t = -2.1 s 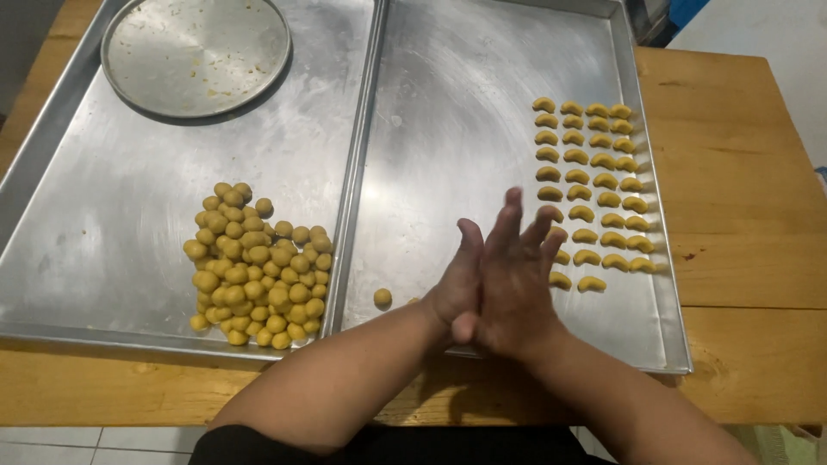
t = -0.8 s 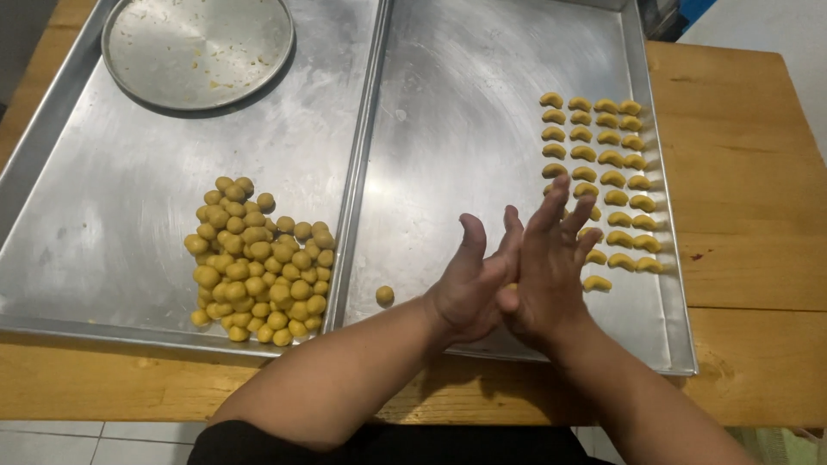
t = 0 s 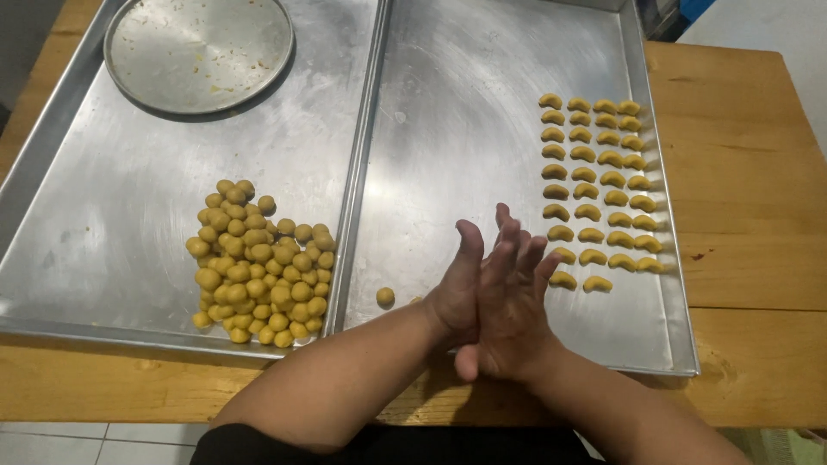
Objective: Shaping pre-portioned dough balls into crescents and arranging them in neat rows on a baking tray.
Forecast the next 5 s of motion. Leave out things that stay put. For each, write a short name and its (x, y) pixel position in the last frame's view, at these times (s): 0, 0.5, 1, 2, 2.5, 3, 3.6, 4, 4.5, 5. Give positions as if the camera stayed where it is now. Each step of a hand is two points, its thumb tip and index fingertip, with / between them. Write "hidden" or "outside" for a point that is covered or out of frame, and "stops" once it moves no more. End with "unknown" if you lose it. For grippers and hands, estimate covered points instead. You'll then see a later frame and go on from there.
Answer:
yellow dough piece: hidden hidden (490, 299) (491, 271) (508, 278) (554, 285) (654, 272) (637, 275) stops
left hand: (456, 228)/(525, 213) (457, 221)/(528, 205) (450, 215)/(509, 195) (426, 205)/(488, 199) (499, 210)/(500, 186) (540, 259)/(516, 215) (560, 300)/(562, 261) (552, 289)/(552, 252) stops
right hand: (450, 382)/(497, 239) (470, 361)/(518, 233) (479, 338)/(530, 218) (493, 304)/(510, 253) (506, 288)/(506, 270) (528, 294)/(525, 278) (643, 288)/(650, 273) (626, 290)/(630, 282) (599, 294)/(608, 273) (618, 296)/(635, 277)

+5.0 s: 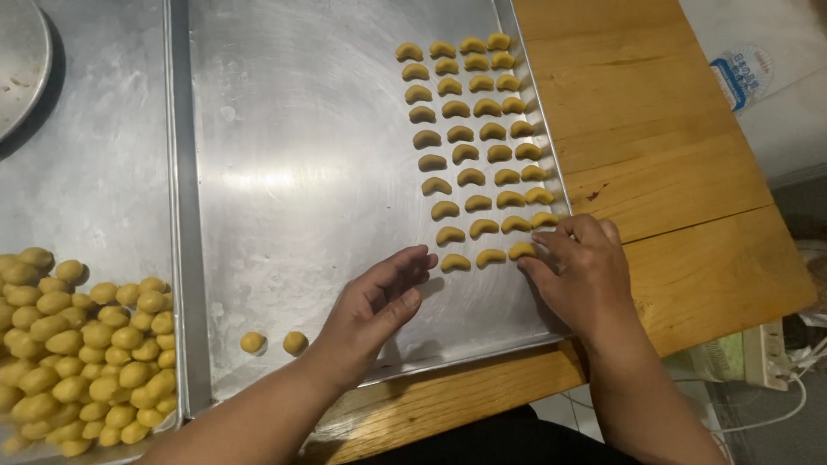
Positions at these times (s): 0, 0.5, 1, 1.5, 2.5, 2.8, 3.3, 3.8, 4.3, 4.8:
yellow dough piece: (522, 251) (538, 246) (545, 247) (542, 252) (534, 267) stops
yellow dough piece: (295, 342) (295, 342) (295, 342) (302, 330) (322, 299) hidden hidden hidden (362, 324) hidden
left hand: (419, 296)/(424, 248) (425, 304)/(433, 256) (426, 304)/(434, 255) (356, 261)/(368, 214) (300, 219)/(378, 203) (269, 223)/(374, 225) (257, 224)/(374, 224) (252, 233)/(379, 224) (235, 241)/(374, 224) (233, 242)/(381, 220)
right hand: (522, 262)/(534, 239) (538, 255)/(545, 235) (548, 253)/(551, 234) (495, 280)/(484, 245) (308, 323)/(308, 295) (293, 303)/(283, 213) (305, 427)/(306, 262) (313, 416)/(333, 249) (333, 371)/(360, 213) (362, 343)/(412, 190)

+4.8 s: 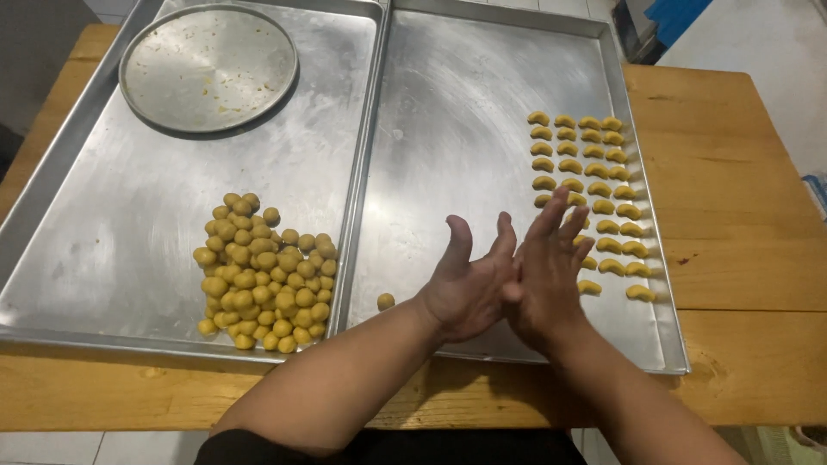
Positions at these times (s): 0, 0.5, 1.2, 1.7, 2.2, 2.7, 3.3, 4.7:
left hand: (426, 209)/(522, 222) (431, 227)/(520, 218) (445, 219)/(517, 222) (435, 220)/(505, 214) (429, 227)/(492, 206) (440, 245)/(498, 215) (436, 231)/(505, 202) (441, 226)/(505, 226)
right hand: (507, 300)/(558, 201) (518, 287)/(561, 187) (444, 369)/(488, 235) (455, 373)/(489, 247) (448, 375)/(485, 243) (468, 340)/(510, 214) (527, 260)/(567, 174) (496, 301)/(508, 269)

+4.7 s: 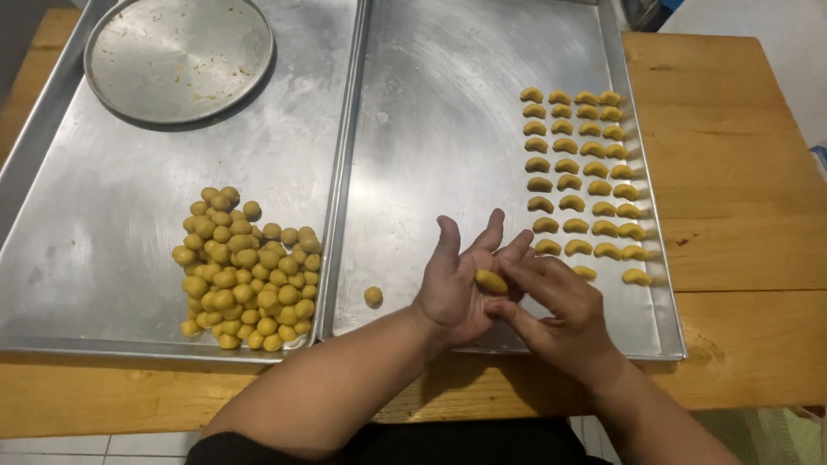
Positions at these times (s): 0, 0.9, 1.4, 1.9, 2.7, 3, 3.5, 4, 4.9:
yellow dough piece: (491, 282) (622, 283) (612, 269) (610, 270) (603, 272) stops
yellow dough piece: (373, 297) (373, 297) (373, 297) (373, 297) (373, 297) (376, 294) (382, 289) (390, 281) hidden
left hand: (428, 219)/(498, 216) (613, 253)/(575, 218) (597, 252)/(563, 222) (588, 254)/(562, 223) (515, 236)/(516, 214) (382, 206)/(393, 186) (331, 195)/(350, 174) (374, 206)/(436, 202) (365, 209)/(454, 194)
right hand: (486, 298)/(498, 265) (613, 285)/(618, 274) (611, 274)/(621, 261) (608, 287)/(620, 262) (538, 290)/(539, 267) (445, 304)/(436, 287) (397, 307)/(385, 294) (382, 295)/(383, 272) (418, 301)/(442, 183)

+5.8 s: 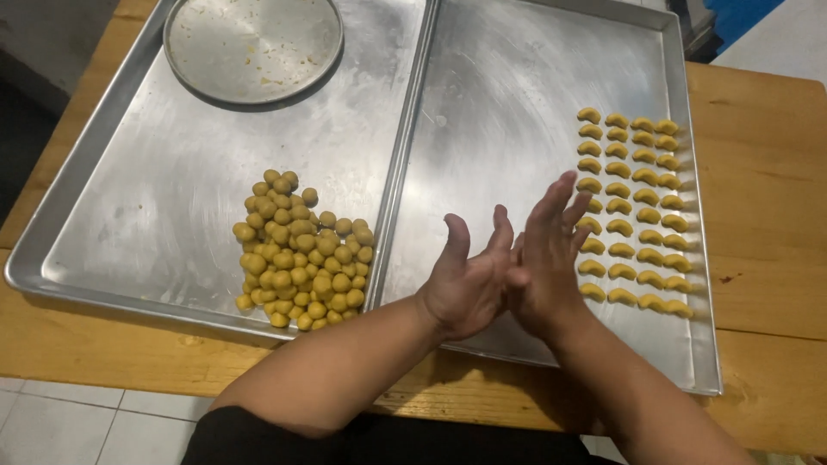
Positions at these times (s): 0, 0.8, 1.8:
left hand: (431, 216)/(516, 207) (451, 203)/(533, 192) (446, 233)/(511, 209)
right hand: (513, 284)/(560, 186) (477, 311)/(535, 205) (528, 259)/(584, 176)

